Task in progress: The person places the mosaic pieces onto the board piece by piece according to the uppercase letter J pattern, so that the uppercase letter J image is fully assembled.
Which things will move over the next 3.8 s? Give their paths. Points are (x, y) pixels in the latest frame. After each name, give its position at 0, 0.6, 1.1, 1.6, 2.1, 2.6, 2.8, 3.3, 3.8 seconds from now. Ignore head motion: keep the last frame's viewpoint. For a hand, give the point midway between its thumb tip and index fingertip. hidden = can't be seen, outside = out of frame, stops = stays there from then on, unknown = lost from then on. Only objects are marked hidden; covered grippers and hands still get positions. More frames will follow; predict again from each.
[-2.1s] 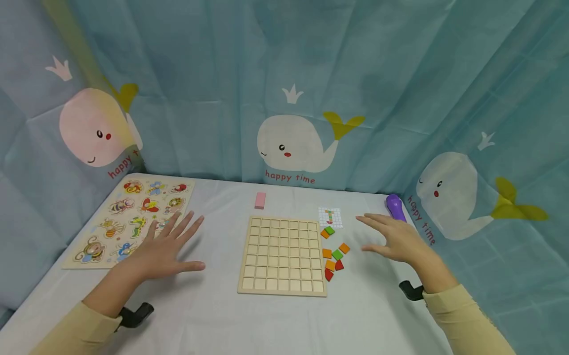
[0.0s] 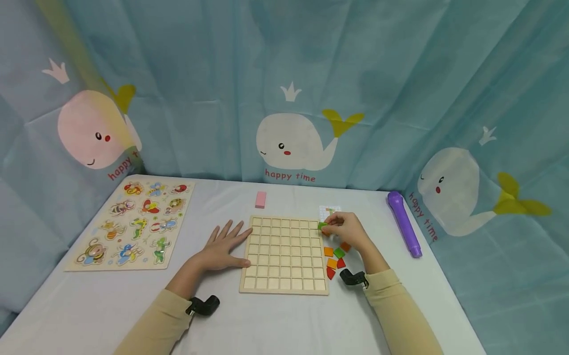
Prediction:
green square tile: (322, 226) (294, 224) (279, 228) (276, 231) (277, 231) (277, 230) (279, 230) (335, 236) hidden
right hand: (319, 228) (290, 224) (274, 228) (271, 230) (279, 225) (272, 231) (276, 229) (332, 234) (324, 234)

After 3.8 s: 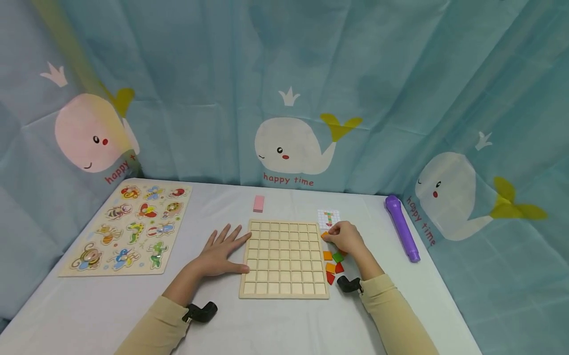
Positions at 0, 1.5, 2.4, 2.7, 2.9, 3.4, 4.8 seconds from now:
orange square tile: (325, 235) (275, 235) stops
orange square tile: (344, 250) (344, 250) (344, 250) (344, 250) (344, 250) (344, 245) (293, 236)
right hand: (322, 238) (268, 234) (312, 233) (329, 240) (339, 246) (339, 248) (289, 234)

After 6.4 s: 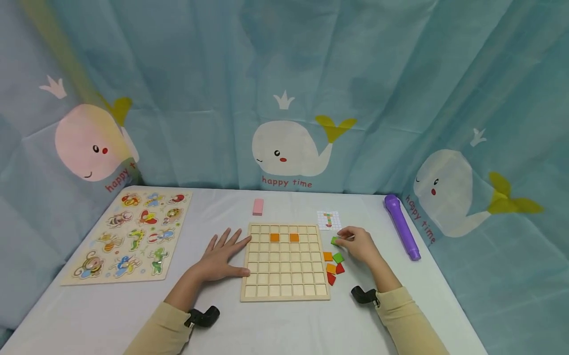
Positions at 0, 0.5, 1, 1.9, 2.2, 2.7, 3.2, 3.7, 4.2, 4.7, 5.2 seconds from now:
green square tile: (335, 241) (332, 236) (316, 231) (286, 235) stops
orange square tile: (328, 256) (328, 256) (328, 256) (328, 256) (328, 256) (328, 256) (328, 256) (328, 256) (324, 242) (301, 238) (286, 244)
right hand: (332, 240) (330, 238) (312, 231) (280, 234) (278, 236) (289, 230) (310, 240) (321, 259) (319, 247) (292, 239) (280, 244)

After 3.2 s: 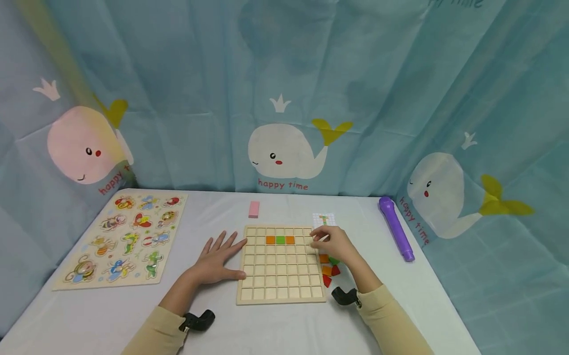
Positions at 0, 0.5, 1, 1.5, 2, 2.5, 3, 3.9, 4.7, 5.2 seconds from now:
orange square tile: (324, 258) (324, 258) (320, 244) (297, 240) (282, 246) stops
green square tile: (334, 260) (334, 260) (334, 260) (334, 260) (334, 260) (334, 260) (335, 260) (335, 259) (326, 246) (305, 244)
right hand: (306, 241) (317, 261) (315, 248) (288, 241) (276, 246) (277, 248) (298, 248) (329, 260) (322, 252) (300, 244)

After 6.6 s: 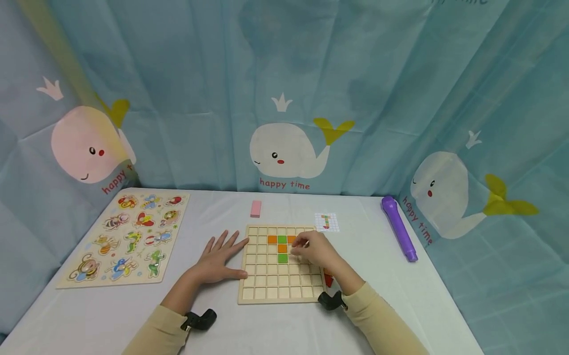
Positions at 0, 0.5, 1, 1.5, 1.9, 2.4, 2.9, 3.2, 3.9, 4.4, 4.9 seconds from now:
orange square tile: (328, 270) (328, 270) (328, 269) (328, 267) (320, 254) (291, 263) (283, 269) stops
right hand: (286, 253) (307, 256) (323, 271) (325, 271) (316, 259) (286, 263) (278, 269) (278, 269) (298, 263) (331, 274) (331, 270)

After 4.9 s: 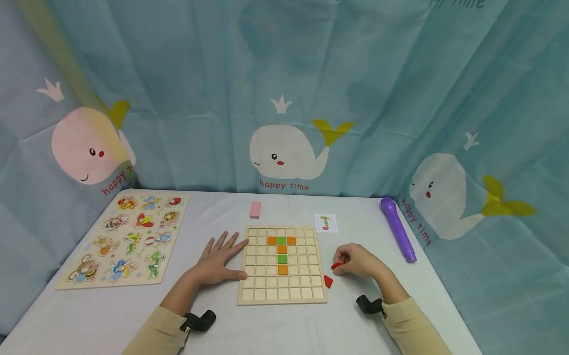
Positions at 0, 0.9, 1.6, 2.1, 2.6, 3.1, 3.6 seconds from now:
red quarter-circle tile: (337, 265) (305, 267) (282, 280) stops
right hand: (331, 271) (298, 266) (278, 282) (299, 271) (326, 284) (325, 282) (324, 278)

